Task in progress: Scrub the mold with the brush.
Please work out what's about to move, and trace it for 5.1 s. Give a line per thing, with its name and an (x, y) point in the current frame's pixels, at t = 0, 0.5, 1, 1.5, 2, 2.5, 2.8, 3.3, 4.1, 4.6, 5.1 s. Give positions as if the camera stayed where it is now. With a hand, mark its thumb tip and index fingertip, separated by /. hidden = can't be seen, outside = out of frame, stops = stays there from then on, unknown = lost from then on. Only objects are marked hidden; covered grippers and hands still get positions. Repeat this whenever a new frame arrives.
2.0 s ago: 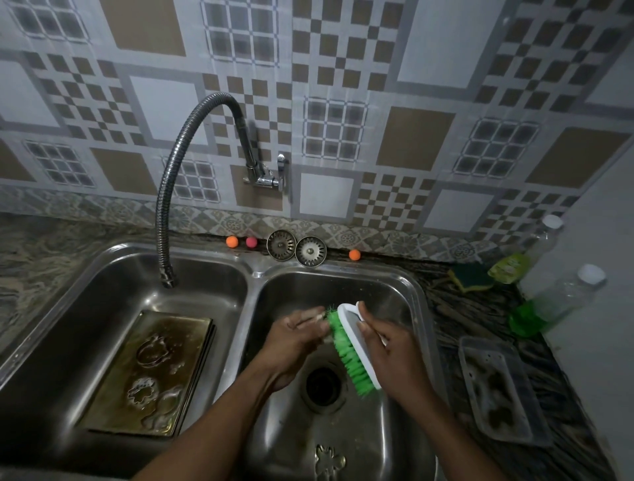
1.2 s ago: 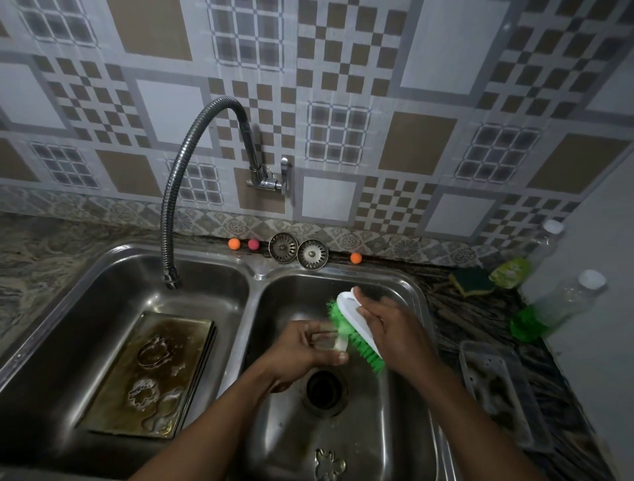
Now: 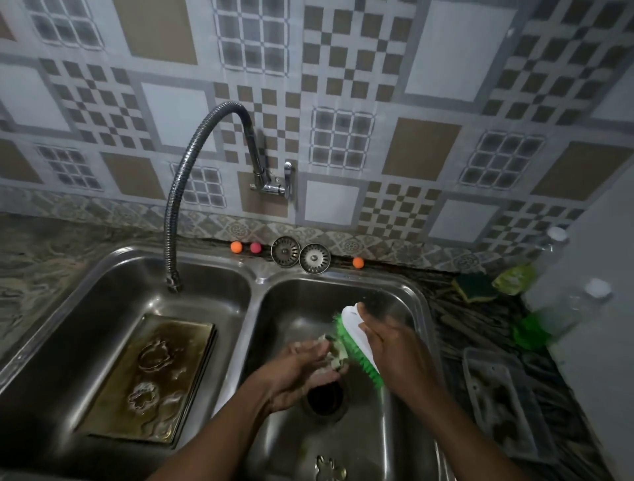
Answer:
white scrub brush with green bristles: (358, 343) (350, 351) (343, 367) (290, 392) (298, 409) (331, 407) (367, 414) (378, 407) (364, 347) (362, 328) (364, 334)
small rounded metal cookie mold: (332, 354) (326, 354) (269, 340) (165, 367) (169, 373) (174, 378) stops
bear-shaped metal cookie mold: (330, 469) (330, 469) (330, 469) (330, 469) (330, 469) (330, 469) (330, 469) (333, 424) (340, 342) (338, 328) (331, 323)
left hand: (330, 346)/(342, 348) (330, 348)/(340, 346) (278, 354)/(279, 341) (159, 384)/(157, 367) (166, 373)/(163, 379) (266, 381)/(267, 356) (321, 441)/(316, 418) (342, 447)/(334, 447) (346, 335)/(355, 326) (343, 334)/(355, 319) (329, 329)/(338, 314)
right hand: (361, 327)/(356, 299) (355, 331)/(348, 308) (352, 347)/(345, 325) (297, 370)/(302, 352) (305, 389)/(315, 372) (342, 388)/(348, 367) (376, 393)/(375, 371) (383, 388)/(379, 365) (377, 329)/(374, 297) (377, 309)/(374, 285) (379, 314)/(374, 293)

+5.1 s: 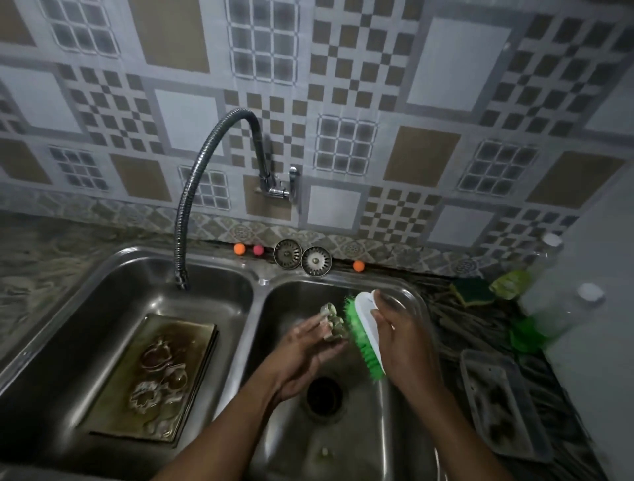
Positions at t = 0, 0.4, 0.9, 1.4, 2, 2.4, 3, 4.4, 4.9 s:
white scrub brush with green bristles: (366, 332) (359, 333) (350, 337) (362, 335) (347, 336) (355, 331) (357, 338) (348, 336) (350, 331)
bear-shaped metal cookie mold: (333, 322) (340, 325) (335, 339) (337, 348) (341, 365) (344, 356) (336, 334) (333, 346) (335, 349)
left hand: (331, 327)/(341, 314) (345, 331)/(349, 314) (343, 338)/(348, 320) (337, 363)/(344, 348) (347, 364)/(348, 363) (350, 372)/(349, 365) (351, 335)/(353, 320) (341, 338)/(348, 333) (341, 347)/(345, 341)
right hand: (380, 313)/(375, 293) (370, 311)/(367, 289) (362, 316)/(360, 292) (364, 323)/(358, 294) (354, 331)/(347, 305) (363, 319)/(360, 291) (369, 319)/(370, 295) (355, 316)/(352, 285) (359, 310)/(353, 282)

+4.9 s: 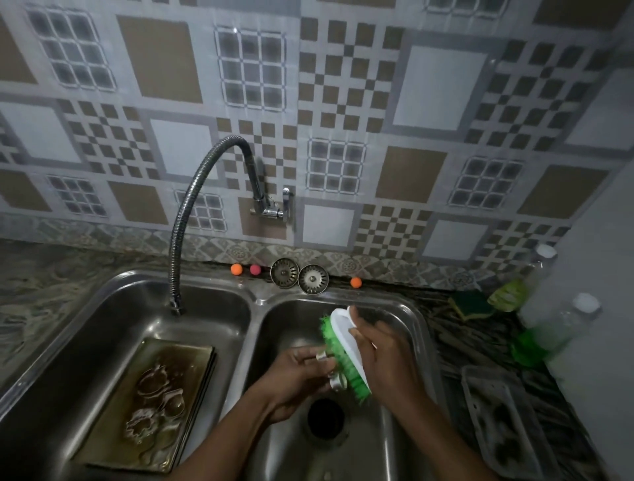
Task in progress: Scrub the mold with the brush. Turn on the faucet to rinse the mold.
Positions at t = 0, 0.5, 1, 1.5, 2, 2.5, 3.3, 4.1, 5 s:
white scrub brush with green bristles: (345, 352) (339, 358) (341, 363) (487, 390) (488, 407) (493, 417) hidden hidden (458, 396)
bear-shaped metal cookie mold: (332, 370) (325, 362) (326, 366) (359, 384) (355, 381) (347, 381) (89, 386) (85, 416) hidden
left hand: (337, 368)/(341, 361) (336, 365)/(344, 355) (335, 370)/(342, 360) (351, 378)/(352, 364) (343, 373)/(350, 360) (337, 369)/(343, 356) (136, 389)/(146, 375) (105, 431)/(114, 418) (190, 319)/(190, 300)
right hand: (353, 330)/(347, 301) (349, 340)/(344, 314) (352, 342)/(348, 315) (504, 373)/(506, 349) (497, 392)/(500, 374) (503, 382)/(508, 374) (146, 402)/(141, 400) (110, 443)/(123, 429) (270, 300)/(271, 290)

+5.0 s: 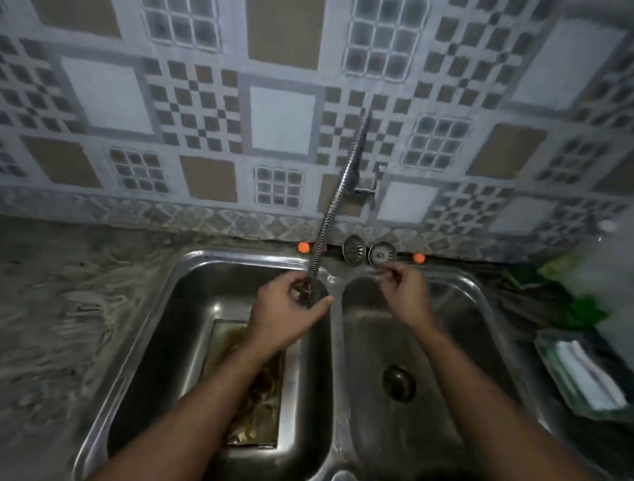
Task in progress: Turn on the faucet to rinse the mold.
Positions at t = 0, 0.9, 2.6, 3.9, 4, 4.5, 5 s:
bear-shaped metal cookie mold: hidden (278, 384) (222, 388) (292, 325) (288, 322) (307, 319) (300, 316)
chrome faucet lever handle: (378, 182) (381, 188) (376, 196) stops
left hand: (331, 300)/(314, 281) (318, 281)/(317, 269) (224, 403)/(226, 398) (294, 325)/(300, 329) (287, 313)/(291, 326) (309, 316)/(315, 328) (310, 315)/(317, 318)
right hand: (381, 278)/(378, 269) (387, 182)/(381, 179) (230, 411)/(230, 389) (301, 324)/(297, 316) (297, 324)/(288, 327) (308, 321)/(307, 312) (315, 313)/(311, 304)

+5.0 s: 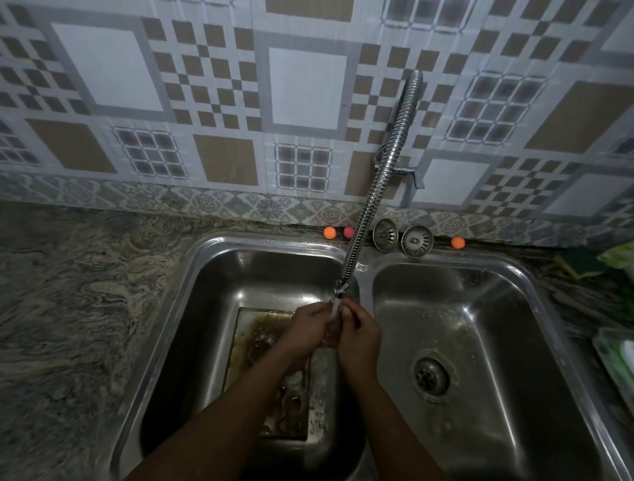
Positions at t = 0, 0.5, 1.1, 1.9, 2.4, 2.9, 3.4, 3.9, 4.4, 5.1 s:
bear-shaped metal cookie mold: (333, 322) (329, 311) (326, 318) (341, 308) (329, 328) (328, 325) (327, 326) (328, 325) (328, 320) (429, 390)
left hand: (339, 311)/(348, 315) (326, 313)/(329, 307) (326, 319)/(320, 314) (323, 290)/(332, 314) (327, 307)/(329, 307) (325, 309)/(325, 314) (327, 316)/(331, 308) (326, 320)/(331, 309) (322, 313)/(323, 315) (432, 388)/(417, 397)
right hand: (345, 309)/(340, 299) (330, 311)/(329, 309) (332, 311)/(330, 313) (346, 323)/(352, 302) (333, 314)/(336, 320) (337, 314)/(337, 320) (335, 309)/(329, 313) (336, 310)/(329, 311) (335, 317)/(332, 314) (429, 395)/(423, 389)

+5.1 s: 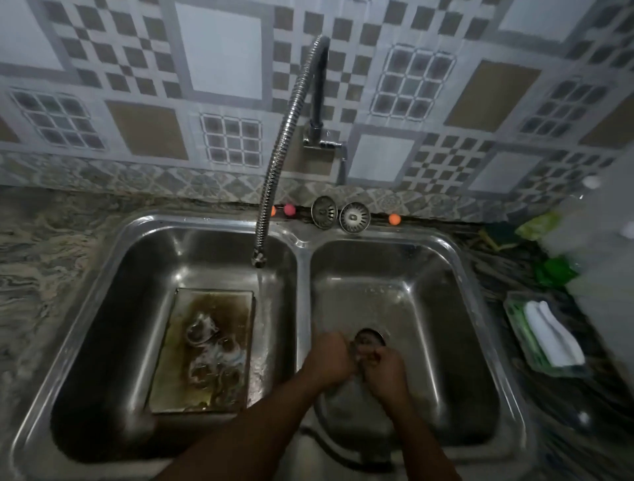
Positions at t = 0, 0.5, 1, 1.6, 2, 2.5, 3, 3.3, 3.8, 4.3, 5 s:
bear-shaped metal cookie mold: (357, 355) (348, 377) (340, 396) (340, 396) (340, 396) hidden hidden hidden hidden hidden hidden
elongated metal cookie mold: (224, 391) (224, 391) (228, 385) (234, 378) (245, 331) (269, 294) (259, 310) (255, 302) (256, 294) (259, 292) (254, 307)
right hand: (358, 359)/(354, 355) (355, 389)/(350, 387) (330, 318)/(323, 314) (234, 371)/(238, 376) (253, 326)/(248, 319) (285, 280)/(280, 271) (270, 294)/(265, 302) (262, 297)/(256, 288) (269, 279)/(262, 281) (271, 290)/(269, 291) (261, 300)/(253, 297)

